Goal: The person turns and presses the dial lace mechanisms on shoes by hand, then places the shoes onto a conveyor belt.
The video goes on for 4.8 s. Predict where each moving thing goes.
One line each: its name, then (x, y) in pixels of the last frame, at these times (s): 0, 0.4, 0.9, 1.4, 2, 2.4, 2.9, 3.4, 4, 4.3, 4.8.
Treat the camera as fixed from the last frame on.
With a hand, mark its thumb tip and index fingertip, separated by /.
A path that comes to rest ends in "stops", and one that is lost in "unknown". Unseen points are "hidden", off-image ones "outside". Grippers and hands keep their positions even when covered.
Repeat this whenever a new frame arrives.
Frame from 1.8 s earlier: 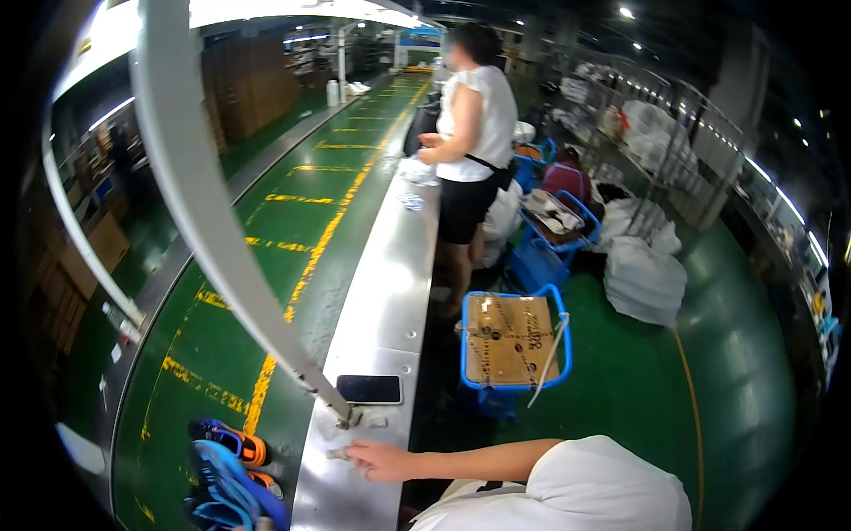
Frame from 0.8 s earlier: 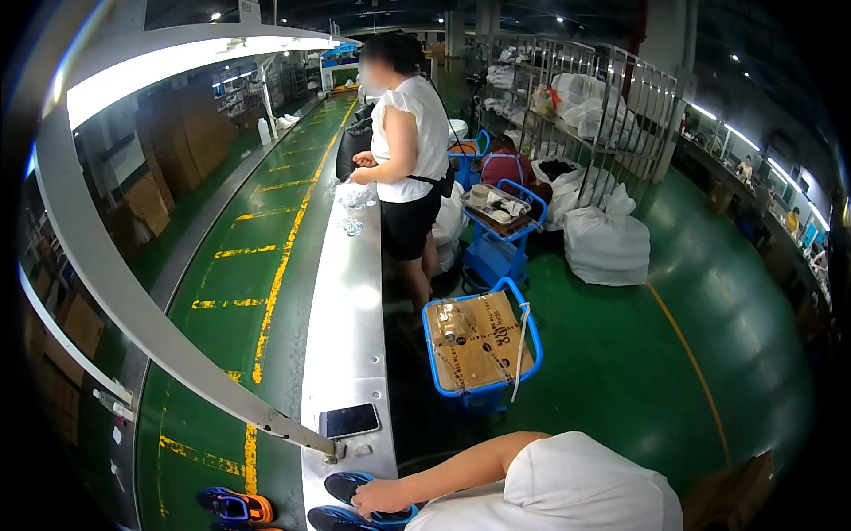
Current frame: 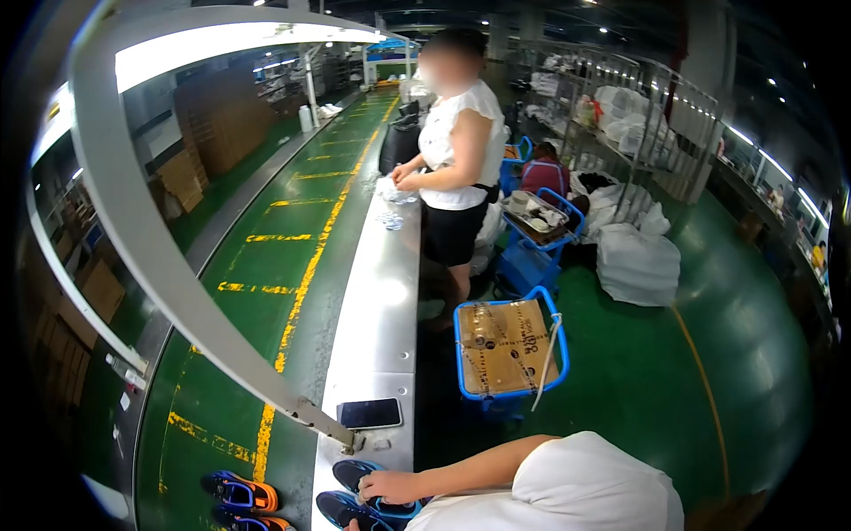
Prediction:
black sneaker with light blue trim: (346, 511) (353, 513) (353, 510) (359, 505) (364, 499) (374, 497) stops
black sneaker with light blue trim: (370, 483) (363, 488) (364, 485) (363, 485) (355, 480) (353, 479) (350, 477) (353, 472) (352, 467) stops
left hand: outside/(354, 517) outside/(371, 520) (372, 528)/(357, 518) (374, 520)/(368, 517) (375, 515)/(367, 510) (388, 492)/(395, 490) (379, 483)/(382, 477) (380, 475)/(383, 468) (383, 471)/(385, 464) stops
right hand: (383, 502)/(362, 501) (381, 498)/(359, 501) (381, 506)/(363, 503) (378, 499)/(369, 493) (373, 493)/(361, 487) (372, 486)/(350, 484) (365, 480)/(335, 489) (370, 481)/(348, 488) (368, 476)/(347, 484) (366, 471)/(347, 481) (367, 468)/(340, 482)

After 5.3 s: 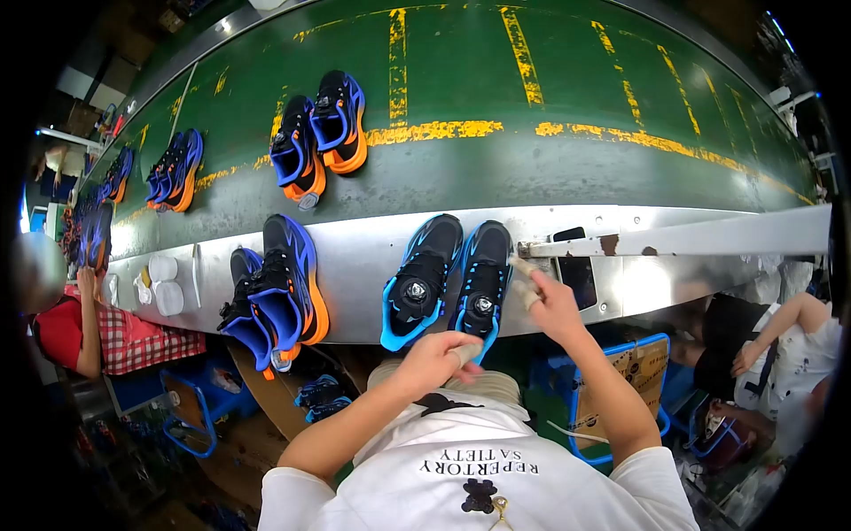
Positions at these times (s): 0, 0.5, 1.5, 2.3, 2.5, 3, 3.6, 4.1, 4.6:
black sneaker with light blue trim: (422, 281) (422, 281) (422, 281) (470, 257) (477, 264) (489, 265) (489, 289) stops
black sneaker with light blue trim: (483, 287) (486, 283) (505, 281) (539, 297) stops
left hand: (479, 344)/(481, 339) (496, 314)/(497, 291) (508, 329)/(515, 328) (484, 309)/(491, 289) (491, 303)/(491, 281) (494, 298)/(496, 272) (489, 310)/(509, 278) (517, 308)/(509, 280) (525, 308)/(521, 292)
right hand: (509, 300)/(511, 269) (493, 330)/(506, 294) (521, 320)/(517, 298) (508, 263)/(504, 232) (471, 233)/(464, 206) (477, 233)/(467, 210) (475, 241)/(467, 217) (477, 241)/(469, 219) (480, 245)/(473, 223)

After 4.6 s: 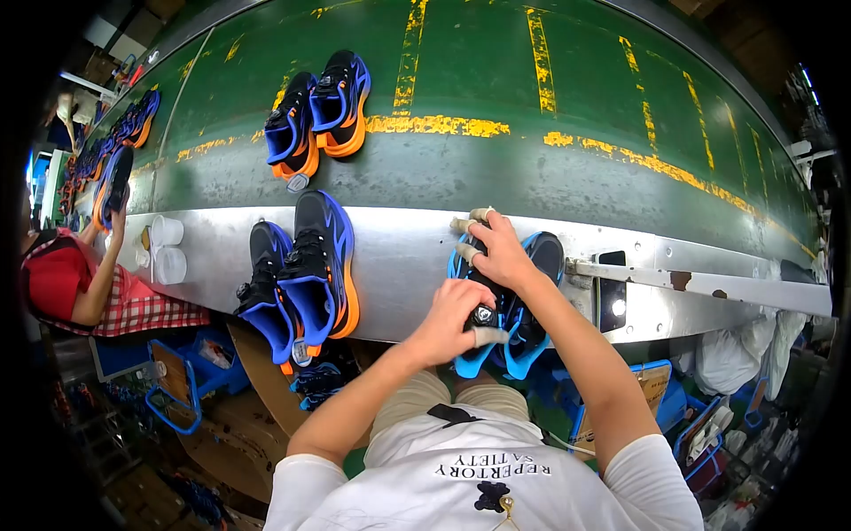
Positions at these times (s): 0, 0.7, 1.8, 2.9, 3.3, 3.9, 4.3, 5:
black sneaker with light blue trim: (476, 300) (485, 296) (402, 114) stops
black sneaker with light blue trim: (533, 308) (540, 303) (491, 117) stops
black, purple and orange sneaker: (269, 292) (269, 292) (285, 292) (474, 298) (480, 286) (510, 297) (517, 297) (530, 289)
black, purple and orange sneaker: (320, 268) (320, 268) (320, 268) (525, 277) (548, 279) stops
left hand: (494, 325)/(493, 308) (492, 392)/(521, 357) (293, 332)/(272, 296) (471, 310)/(493, 280) (466, 330)/(495, 311) (518, 321)/(512, 300) (523, 322)/(521, 310) (532, 317)/(533, 294)
right hand: (462, 250)/(458, 226) (575, 298)/(573, 276) (421, 324)/(423, 307) (545, 279)/(544, 254) (563, 322)/(547, 302) (548, 313)/(548, 287) (557, 310)/(558, 291) (561, 305)/(560, 281)

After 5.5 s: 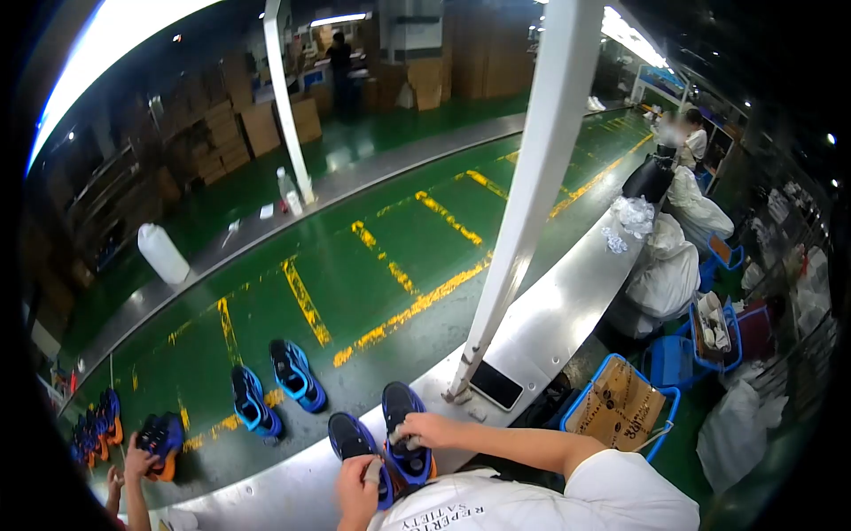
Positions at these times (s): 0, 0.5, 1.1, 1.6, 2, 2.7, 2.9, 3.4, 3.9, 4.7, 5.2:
black, purple and orange sneaker: (360, 457) (357, 448) (357, 448) (357, 448) (357, 448) (357, 448) (357, 448) (357, 448) (357, 448) (373, 451) (380, 455)
black, purple and orange sneaker: (407, 431) (404, 424) (406, 427) (410, 424) (412, 422) (418, 419) (421, 418) (426, 415) (427, 412) (442, 422) (442, 422)
left hand: (383, 467)/(379, 460) (413, 453)/(418, 451) (423, 448)/(428, 444) (426, 445)/(432, 438) (427, 446)/(435, 442) (437, 440)/(442, 436) (440, 438)/(445, 434) (444, 436)/(449, 431) (448, 437)/(448, 434) (414, 438)/(400, 428) (419, 434)/(409, 423)
right hand: (407, 451)/(395, 440) (409, 447)/(385, 439) (413, 440)/(388, 435) (417, 443)/(391, 441) (419, 437)/(386, 428) (428, 436)/(402, 432) (427, 433)/(404, 424) (429, 433)/(411, 424) (427, 428)/(411, 417) (370, 412)/(352, 395) (376, 405)/(359, 394)

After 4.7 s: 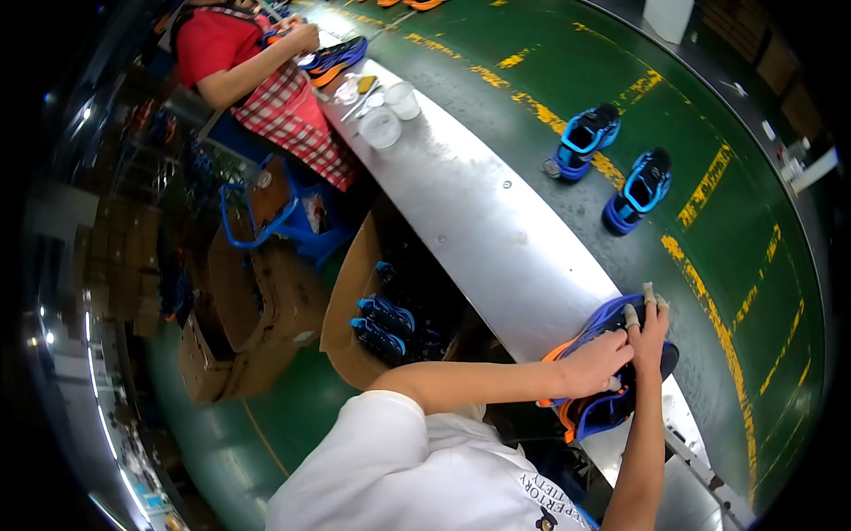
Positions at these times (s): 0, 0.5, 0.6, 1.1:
black, purple and orange sneaker: (598, 339) (590, 342) (588, 345) (610, 355)

